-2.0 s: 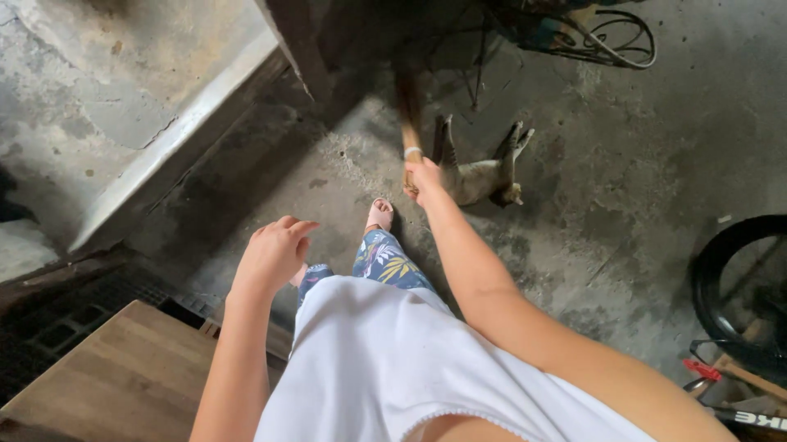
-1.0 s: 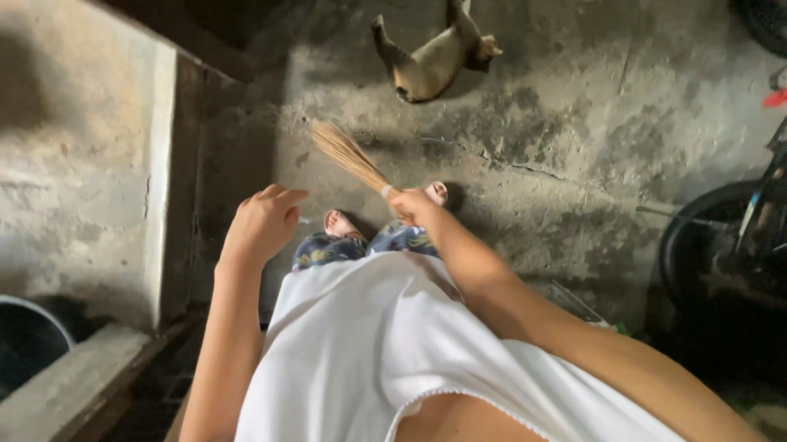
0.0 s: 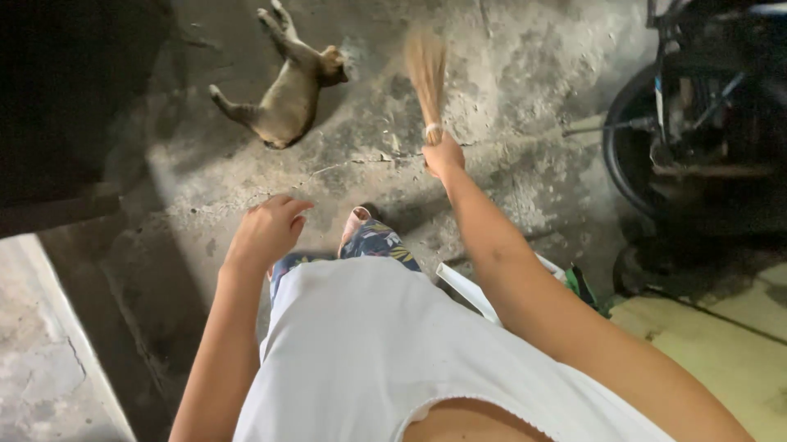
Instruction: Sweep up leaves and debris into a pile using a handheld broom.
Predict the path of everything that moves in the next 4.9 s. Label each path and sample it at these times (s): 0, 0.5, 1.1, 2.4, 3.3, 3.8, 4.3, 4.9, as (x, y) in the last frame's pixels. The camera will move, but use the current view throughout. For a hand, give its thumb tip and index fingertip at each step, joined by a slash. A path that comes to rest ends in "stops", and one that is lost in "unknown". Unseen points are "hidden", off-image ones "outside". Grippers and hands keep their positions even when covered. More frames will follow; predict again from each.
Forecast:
handheld stick broom: (429, 98) (453, 189) (407, 172) (555, 223) (587, 121) (635, 228) (643, 310) (648, 257)
left hand: (299, 220)/(308, 209) (392, 170)/(407, 165) (435, 76)/(447, 83) (569, 96)/(575, 106) (661, 92)/(667, 100) (706, 129)/(710, 139) (743, 160)/(744, 166) (719, 165)/(719, 170)
right hand: (425, 152)/(433, 146) (455, 241)/(454, 242) (405, 190)/(402, 189) (534, 238)/(526, 236) (556, 176)/(553, 182) (609, 241)/(604, 245) (619, 284)/(608, 287) (633, 283)/(628, 277)

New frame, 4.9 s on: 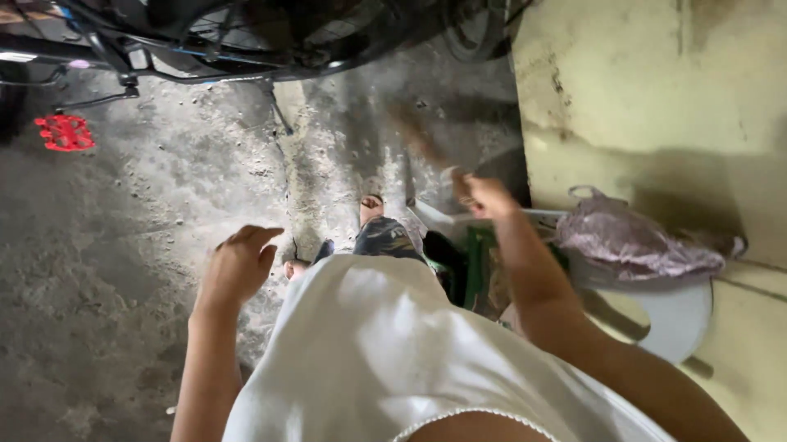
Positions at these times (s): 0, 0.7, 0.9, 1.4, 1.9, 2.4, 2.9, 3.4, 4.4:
handheld stick broom: (430, 150) (289, 210) (339, 176) (247, 249) (83, 278) (212, 182) (10, 232) (5, 307) outside
left hand: (270, 248)/(280, 230) (230, 290)/(238, 270) (204, 309)/(209, 290) (113, 376)/(118, 354) (69, 401)/(71, 380) (34, 428)/(27, 411) outside (35, 417)/(31, 405) outside
right hand: (459, 182)/(450, 185) (326, 214)/(331, 217) (387, 188)/(390, 197) (244, 244)/(251, 250) (200, 286)/(203, 281) (210, 185)/(216, 194) (55, 210)/(75, 212) (21, 269)/(37, 271) (30, 339)/(50, 335)

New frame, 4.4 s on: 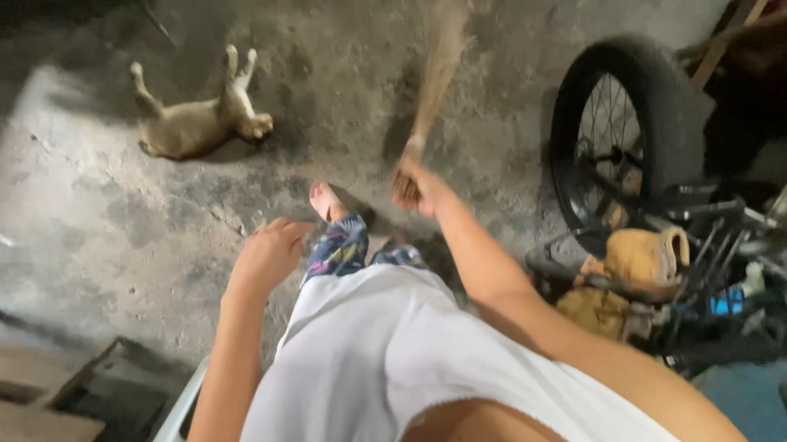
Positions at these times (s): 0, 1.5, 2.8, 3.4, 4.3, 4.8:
handheld stick broom: (429, 101) (385, 22) outside outside outside outside
left hand: (299, 241)/(310, 227) outside outside outside outside outside
right hand: (409, 164)/(401, 174) (404, 41)/(407, 47) outside outside outside outside

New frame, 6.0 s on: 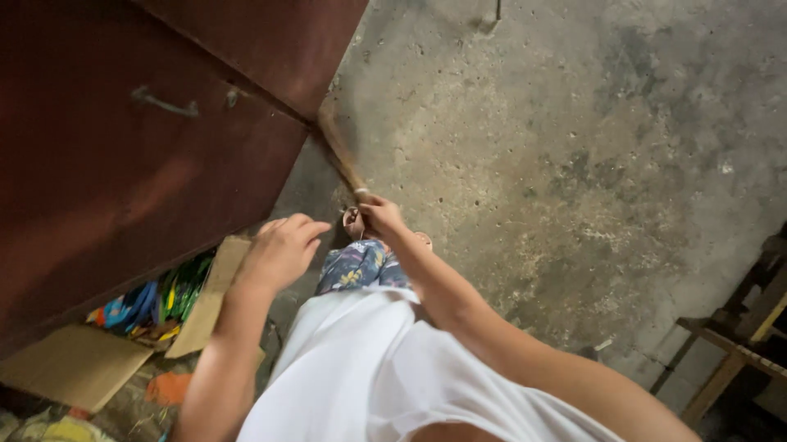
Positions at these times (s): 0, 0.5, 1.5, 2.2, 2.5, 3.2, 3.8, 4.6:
handheld stick broom: (346, 166) (391, 140) (428, 91) (469, 65) (419, 11) (459, 15) (548, 61) (383, 161)
left hand: (316, 240)/(325, 226) (305, 228)/(314, 213) (353, 155)/(361, 140) (375, 112)/(382, 97) (376, 104)/(385, 89) (380, 87)/(387, 74) (367, 127)/(377, 114) (315, 231)/(323, 218)
right hand: (365, 204)/(365, 197) (395, 192)/(396, 190) (434, 124)/(433, 129) (467, 102)/(466, 111) (424, 58)/(421, 60) (464, 64)/(460, 66) (524, 110)/(513, 120) (384, 189)/(388, 197)

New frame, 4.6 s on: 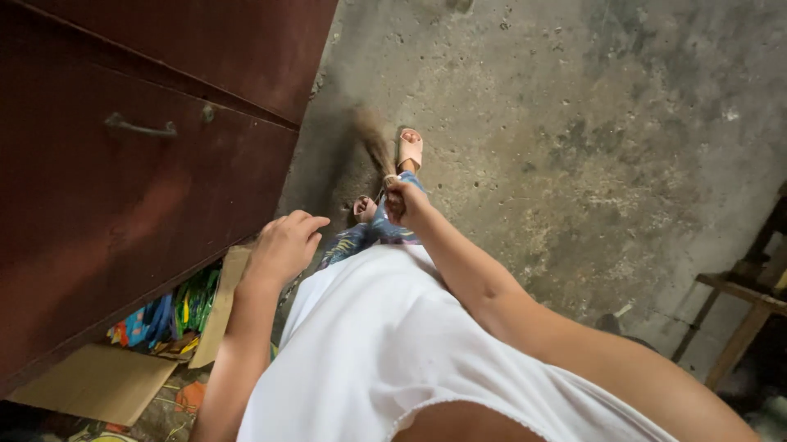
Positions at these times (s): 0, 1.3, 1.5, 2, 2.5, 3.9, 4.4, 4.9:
handheld stick broom: (380, 157) (465, 140) (558, 99) (535, 116) (530, 31) (592, 147) (477, 174) (643, 56)
left hand: (319, 234)/(325, 220) (404, 163)/(413, 153) (448, 135)/(458, 125) (535, 76)/(547, 68) (547, 15)/(559, 13) outside outside (696, 48)/(692, 69)
right hand: (384, 184)/(389, 192) (489, 178)/(497, 179) (536, 146)/(540, 141) (546, 145)/(551, 155) (529, 92)/(530, 87) (552, 169)/(547, 176) (476, 165)/(476, 162) (543, 101)/(525, 107)

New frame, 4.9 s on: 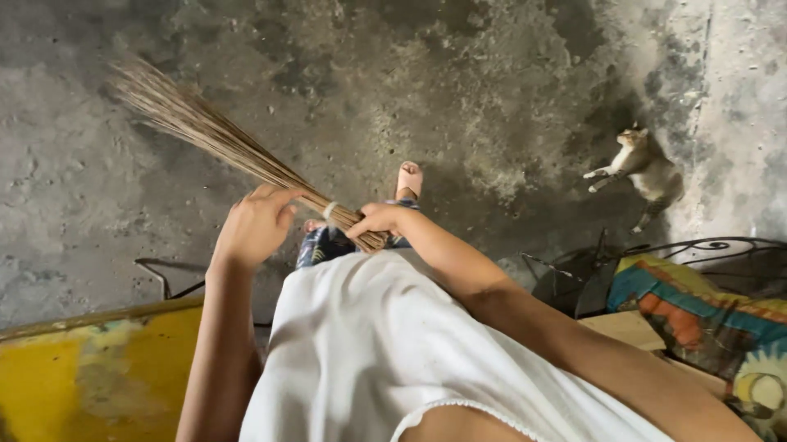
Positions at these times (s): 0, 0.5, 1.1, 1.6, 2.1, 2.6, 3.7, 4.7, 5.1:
handheld stick broom: (252, 157) (532, 142) (362, 116) (531, 87) (353, 35) (414, 12) outside outside outside
left hand: (290, 209)/(299, 190) (380, 170)/(387, 155) (407, 144)/(413, 132) (390, 42)/(401, 37) outside outside outside outside outside
right hand: (349, 229)/(352, 227) (523, 165)/(525, 173) (404, 152)/(405, 150) (523, 108)/(518, 116) (420, 68)/(417, 64) (422, 46)/(418, 49) outside outside outside

